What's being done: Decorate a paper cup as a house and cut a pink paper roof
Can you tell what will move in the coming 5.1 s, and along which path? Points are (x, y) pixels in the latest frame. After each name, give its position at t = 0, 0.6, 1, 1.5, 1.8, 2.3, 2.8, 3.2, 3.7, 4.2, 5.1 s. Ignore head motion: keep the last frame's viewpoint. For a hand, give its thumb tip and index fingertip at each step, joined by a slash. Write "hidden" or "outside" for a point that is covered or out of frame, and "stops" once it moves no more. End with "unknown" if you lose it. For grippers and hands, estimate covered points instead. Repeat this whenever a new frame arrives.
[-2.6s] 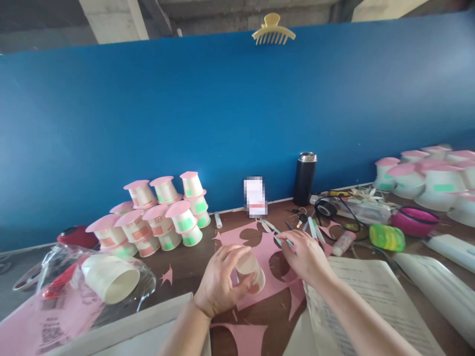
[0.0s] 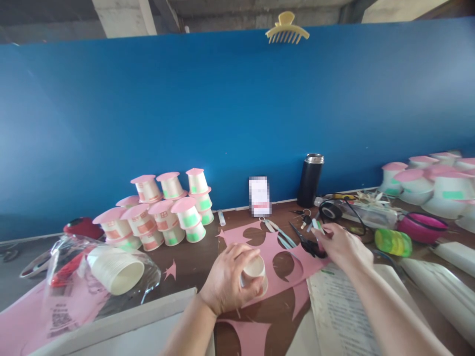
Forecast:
white marker pen: (317, 226) (318, 229) (319, 222) (316, 213) (313, 212) (311, 213) (283, 230) (289, 241) (307, 225) (295, 233) (290, 238)
left hand: (260, 279)/(263, 253) (260, 280)/(262, 253) (260, 279)/(262, 253) (265, 283)/(262, 254) (264, 281)/(260, 249) (266, 283)/(261, 250) (266, 274)/(260, 254) (259, 267)/(260, 263) (249, 257)/(250, 257) (224, 247)/(221, 255) (266, 277)/(260, 249)

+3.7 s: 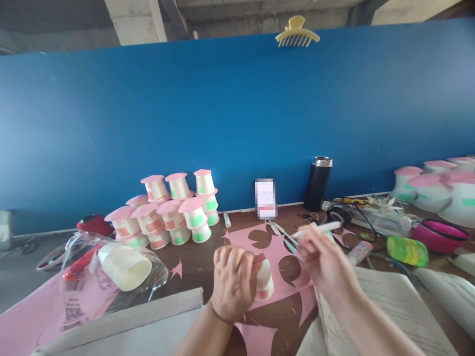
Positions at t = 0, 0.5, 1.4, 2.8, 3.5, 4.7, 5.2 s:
white marker pen: (318, 230) (306, 238) (301, 243) (294, 274) (292, 274) (295, 269) (295, 266)
left hand: (256, 260)/(257, 260) (229, 248)/(226, 256) (272, 281)/(266, 252) (271, 280)/(266, 258) (270, 280)/(266, 258) stops
right hand: (307, 229)/(305, 241) (290, 236)/(292, 249) (280, 248)/(282, 258) (290, 290)/(282, 290) (288, 287)/(280, 289) (283, 274)/(285, 279) (283, 270)/(284, 274)

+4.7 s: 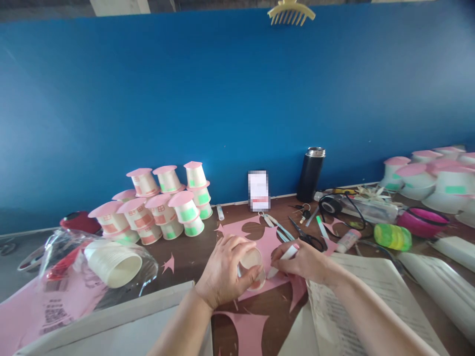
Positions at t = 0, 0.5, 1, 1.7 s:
white marker pen: (285, 258) (284, 255) (283, 253) (281, 248)
right hand: (275, 263)/(276, 268) (275, 259)/(276, 263) (273, 255)/(274, 259) (271, 252)/(273, 255)

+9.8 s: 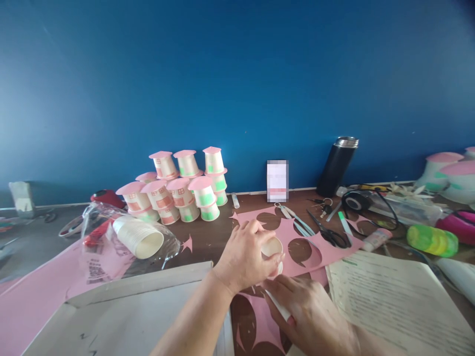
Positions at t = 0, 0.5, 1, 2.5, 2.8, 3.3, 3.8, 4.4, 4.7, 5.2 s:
white marker pen: (277, 303) (283, 306) (288, 307) (281, 293) (280, 292) (283, 291) (286, 292) (291, 290) (296, 285) (303, 281)
right hand: (280, 299)/(264, 292) (283, 305)/(265, 293) (285, 302)/(269, 296) (272, 284)/(266, 288) (270, 284)/(269, 292) (270, 285)/(272, 297) (273, 286)/(269, 292) (279, 288)/(272, 291) (285, 284)/(277, 287) (292, 283)/(286, 285)

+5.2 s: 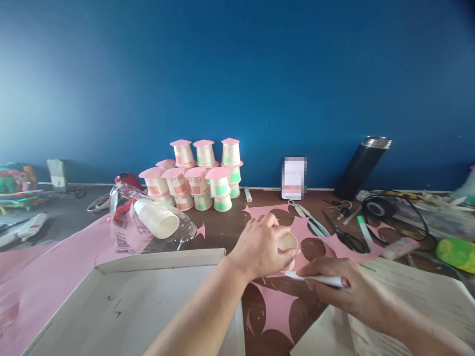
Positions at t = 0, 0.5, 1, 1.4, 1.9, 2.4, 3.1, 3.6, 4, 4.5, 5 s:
white paper cup with red drawings: (287, 246) (287, 246) (287, 247) (287, 246) (287, 248) (287, 249) (257, 201) (238, 207) (231, 214) stops
white marker pen: (318, 279) (323, 276) (326, 274) (327, 270) (339, 263) (347, 257) (355, 244) (348, 247) (345, 247) (340, 249) (340, 248)
left hand: (299, 250)/(294, 233) (300, 251)/(295, 232) (299, 250)/(296, 232) (300, 251)/(295, 231) (304, 251)/(295, 233) (299, 249)/(295, 234) (254, 202)/(245, 192) (239, 205)/(232, 195) (219, 200)/(216, 200) (211, 223)/(213, 230) (256, 229)/(254, 235)
right hand: (306, 279)/(299, 281) (311, 275)/(303, 278) (313, 272)/(304, 273) (314, 269)/(307, 268) (324, 259)/(315, 259) (339, 247)/(327, 253) (350, 233)/(336, 239) (344, 237)/(328, 242) (339, 236)/(324, 242) (334, 241)/(322, 245) (336, 238)/(326, 250)

